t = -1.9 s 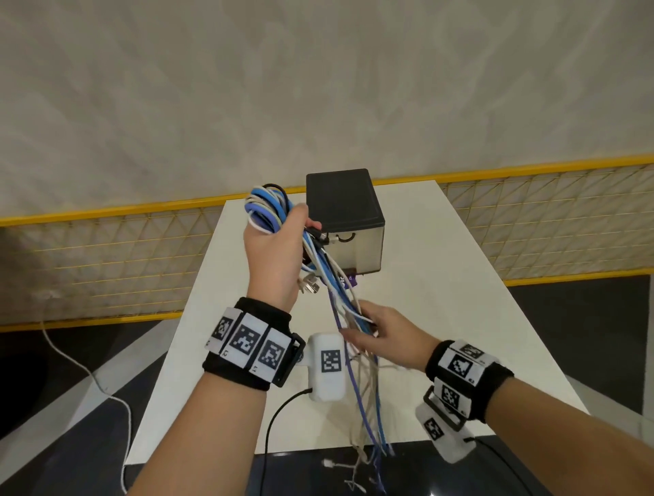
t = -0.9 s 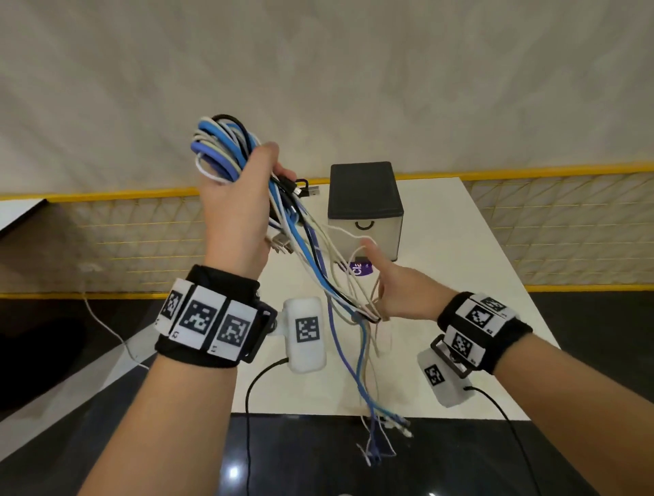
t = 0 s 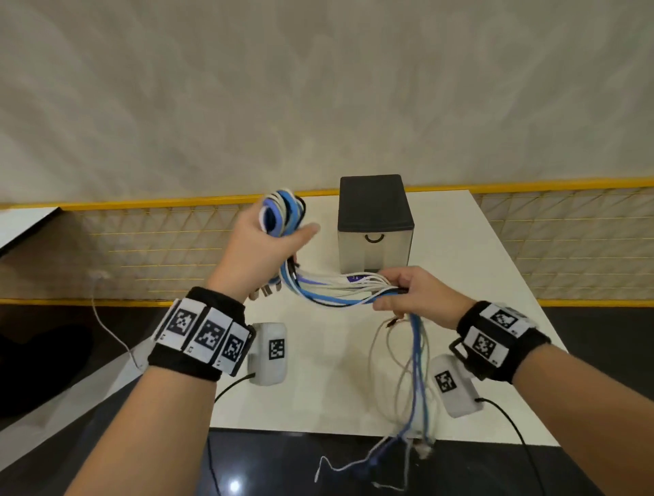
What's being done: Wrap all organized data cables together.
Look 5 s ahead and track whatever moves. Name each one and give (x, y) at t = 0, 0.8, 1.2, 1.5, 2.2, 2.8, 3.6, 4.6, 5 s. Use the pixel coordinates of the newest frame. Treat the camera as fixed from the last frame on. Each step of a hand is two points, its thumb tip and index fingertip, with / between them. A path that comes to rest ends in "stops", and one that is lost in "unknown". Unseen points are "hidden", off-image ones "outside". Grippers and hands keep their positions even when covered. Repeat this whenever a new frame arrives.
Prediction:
bundle of blue, white and black cables: (289, 251) (361, 256) (332, 207) (326, 206) (330, 221) (336, 224) (325, 217) (359, 272) (349, 266)
left hand: (316, 221)/(293, 229) (371, 256)/(366, 257) (339, 197)/(335, 205) (332, 194)/(326, 203) (343, 217)/(340, 213) (367, 207)/(342, 203) (347, 196)/(346, 204) (374, 286)/(368, 265) (367, 272)/(360, 263)
right hand: (365, 302)/(362, 291) (388, 260)/(387, 238) (390, 262)/(381, 285) (381, 269)/(376, 252) (378, 198)/(432, 133) (342, 233)/(339, 235) (365, 292)/(366, 294) (378, 285)/(373, 269) (402, 274)/(401, 278)

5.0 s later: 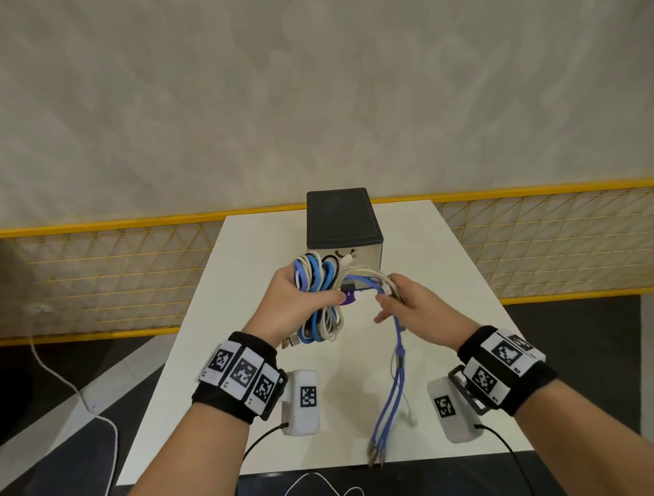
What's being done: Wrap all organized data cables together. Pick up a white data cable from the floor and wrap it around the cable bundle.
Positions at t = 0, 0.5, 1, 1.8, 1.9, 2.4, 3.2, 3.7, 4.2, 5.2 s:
bundle of blue, white and black cables: (322, 289) (333, 283) (329, 282) (279, 280) (294, 298) (339, 324) (335, 319) (349, 329) (310, 379) outside
thin white data cable: (325, 481) (325, 481) (325, 481) (325, 481) (325, 481) (325, 481) (325, 481) (325, 481) (325, 481) outside
left hand: (341, 295)/(333, 285) (362, 270)/(342, 261) (353, 271)/(339, 263) (303, 275)/(289, 264) (318, 298)/(304, 282) (363, 315)/(355, 301) (350, 309)/(346, 300) (371, 320)/(352, 301) (330, 370)/(308, 355) outside
right hand: (376, 293)/(376, 298) (350, 280)/(347, 289) (331, 327)/(322, 273) (386, 321)/(378, 326) (390, 312)/(375, 314) (351, 312)/(346, 237) (363, 311)/(354, 266) (366, 302)/(340, 311) (320, 341)/(294, 352) outside

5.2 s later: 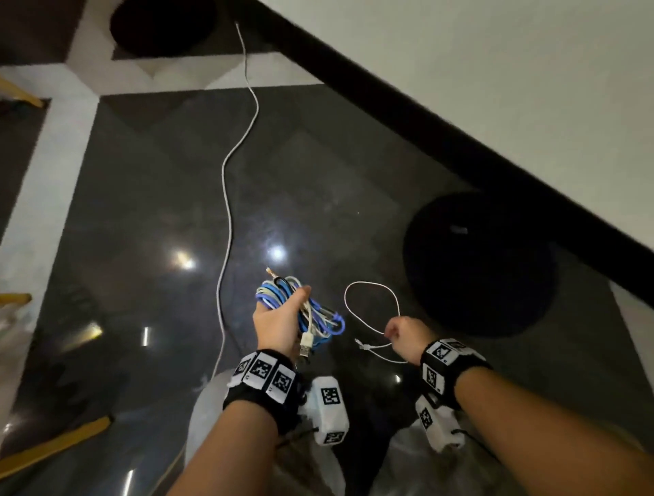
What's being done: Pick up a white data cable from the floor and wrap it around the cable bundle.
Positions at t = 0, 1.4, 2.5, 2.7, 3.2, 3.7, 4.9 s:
bundle of blue, white and black cables: (296, 307) (225, 268) hidden hidden hidden hidden hidden
thin white data cable: (376, 322) (321, 255) hidden hidden hidden hidden hidden
left hand: (309, 289)/(297, 290) (254, 245)/(250, 237) unknown
right hand: (393, 337)/(385, 339) (309, 247)/(306, 234) unknown

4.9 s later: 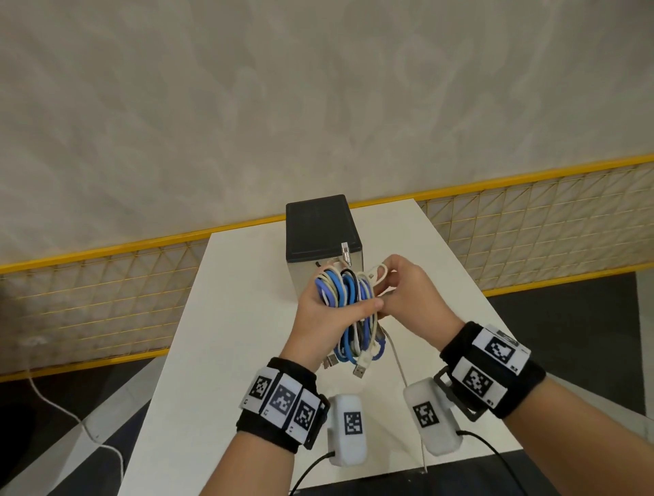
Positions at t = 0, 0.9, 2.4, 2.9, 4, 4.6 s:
bundle of blue, white and black cables: (350, 312) (272, 291) (310, 281) (340, 305) (326, 302) (353, 302)
thin white data cable: (388, 332) (389, 310) (379, 322) (361, 289) (359, 299) (381, 289)
left hand: (378, 301)/(355, 279) (289, 270)/(268, 264) (323, 267)/(306, 258) (358, 296)/(340, 281) (345, 295)/(326, 274) (375, 293)/(352, 271)
right hand: (369, 302)/(374, 282) (379, 301)/(377, 313) (378, 330)/(367, 317) (367, 306)/(355, 309) (393, 288)/(403, 307) (377, 266)/(364, 279)

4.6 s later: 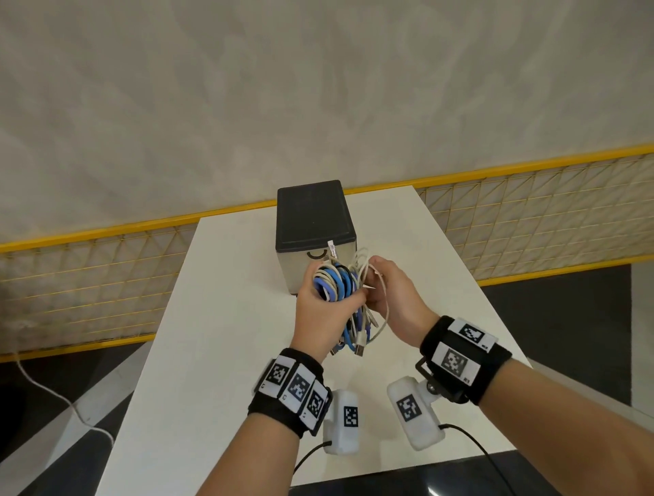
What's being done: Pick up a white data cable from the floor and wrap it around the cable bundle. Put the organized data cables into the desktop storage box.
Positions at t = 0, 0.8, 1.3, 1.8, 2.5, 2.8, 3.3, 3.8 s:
bundle of blue, white and black cables: (343, 301) (340, 296) (283, 253) (265, 243) (331, 270) (338, 270) (329, 281) (330, 281)
thin white data cable: (374, 286) (359, 291) (297, 245) (285, 243) (364, 266) (377, 281) hidden hidden
translucent storage box drawer with black handle: (309, 263) (309, 263) (314, 253) (308, 273) (328, 307) (336, 303) (330, 304) (324, 303)
left hand: (367, 291)/(343, 266) (354, 288)/(334, 272) (296, 252)/(284, 236) (282, 240)/(273, 227) (339, 283)/(331, 267) (348, 281)/(330, 273) (348, 247)/(320, 272) (319, 272)/(316, 281)
right hand: (370, 262)/(355, 276) (373, 267)/(374, 266) (324, 269)/(315, 255) (335, 294)/(329, 281) (338, 316)/(328, 317) (339, 316)/(329, 318) (346, 309)/(331, 315) (343, 302)/(328, 309)

